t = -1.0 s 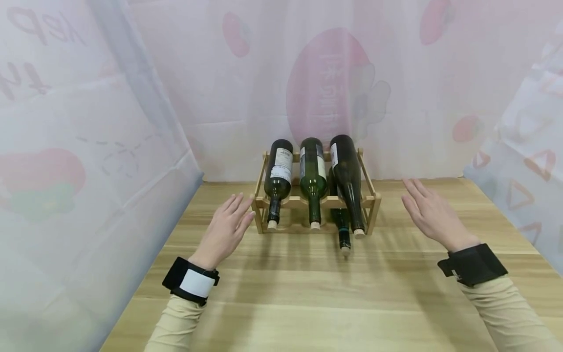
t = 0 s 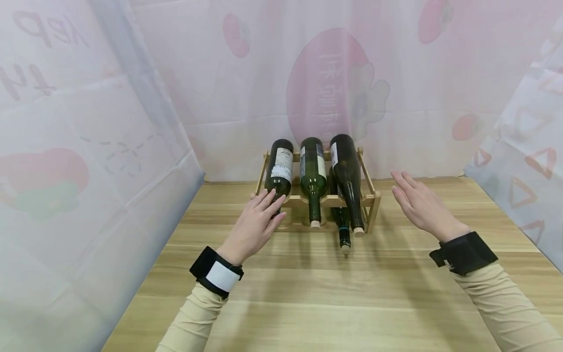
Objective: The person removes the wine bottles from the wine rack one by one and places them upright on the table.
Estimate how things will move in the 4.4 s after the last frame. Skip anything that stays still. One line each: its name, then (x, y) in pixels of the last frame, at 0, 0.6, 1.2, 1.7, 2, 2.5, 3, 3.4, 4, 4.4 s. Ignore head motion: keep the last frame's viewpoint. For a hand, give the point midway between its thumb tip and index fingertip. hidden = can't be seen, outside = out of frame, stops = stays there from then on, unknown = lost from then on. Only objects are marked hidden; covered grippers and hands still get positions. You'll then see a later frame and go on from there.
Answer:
left hand: (278, 206) (287, 206) (293, 207) (305, 210) (320, 213) (332, 214) (347, 214) (347, 209) stops
right hand: (386, 180) (381, 180) (377, 179) (374, 178) (371, 179) (368, 177) (356, 169) (347, 165) (344, 166) (339, 171)

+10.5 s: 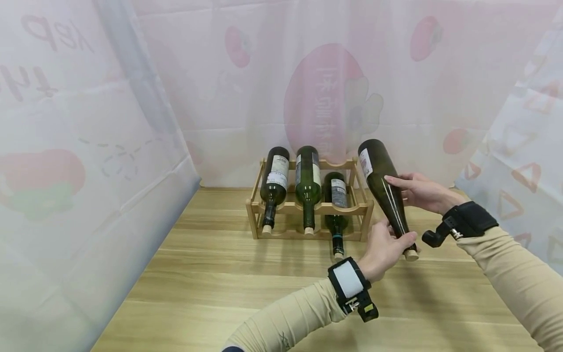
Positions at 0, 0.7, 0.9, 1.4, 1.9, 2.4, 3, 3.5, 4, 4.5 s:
dark olive wine bottle with tapered neck: (384, 184) (387, 186) (388, 186) (390, 188) (393, 189) (395, 190) (398, 191) (400, 192) (402, 193) (404, 192)
left hand: (405, 229) (408, 231) (410, 232) (413, 234) (415, 237) (419, 238) (423, 239) (425, 241) (429, 244) (431, 246)
right hand: (378, 181) (380, 183) (381, 183) (384, 184) (386, 186) (389, 186) (392, 187) (393, 188) (397, 189) (400, 190)

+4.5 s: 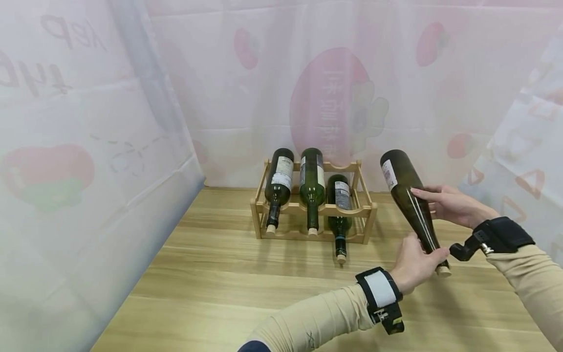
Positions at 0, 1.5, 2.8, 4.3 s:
dark olive wine bottle with tapered neck: (408, 196) (413, 198) (420, 199) (424, 202)
left hand: (434, 249) (440, 251) (447, 253) (451, 256)
right hand: (403, 193) (409, 195) (414, 197) (419, 199)

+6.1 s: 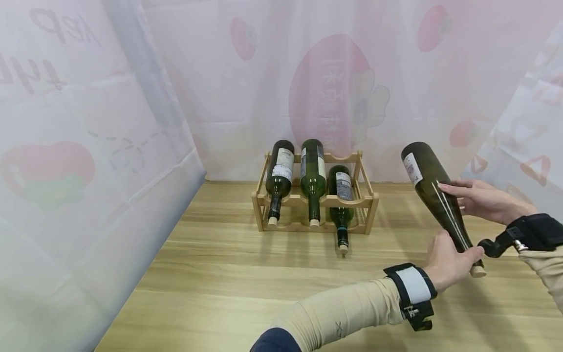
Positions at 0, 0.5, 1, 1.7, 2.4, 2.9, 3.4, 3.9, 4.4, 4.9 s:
dark olive wine bottle with tapered neck: (435, 191) (435, 191) (440, 185) (446, 191) (449, 192) (448, 194) (445, 195) (443, 196) stops

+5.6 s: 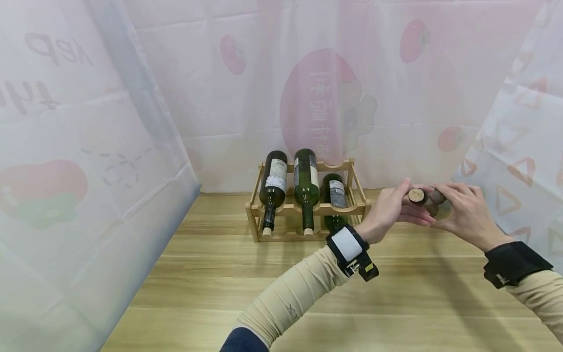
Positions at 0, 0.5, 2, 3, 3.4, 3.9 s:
dark olive wine bottle with tapered neck: (431, 202) (435, 202) (440, 205) (442, 206) stops
left hand: (414, 184) (418, 180) (431, 179) (438, 171) (442, 170) (447, 166)

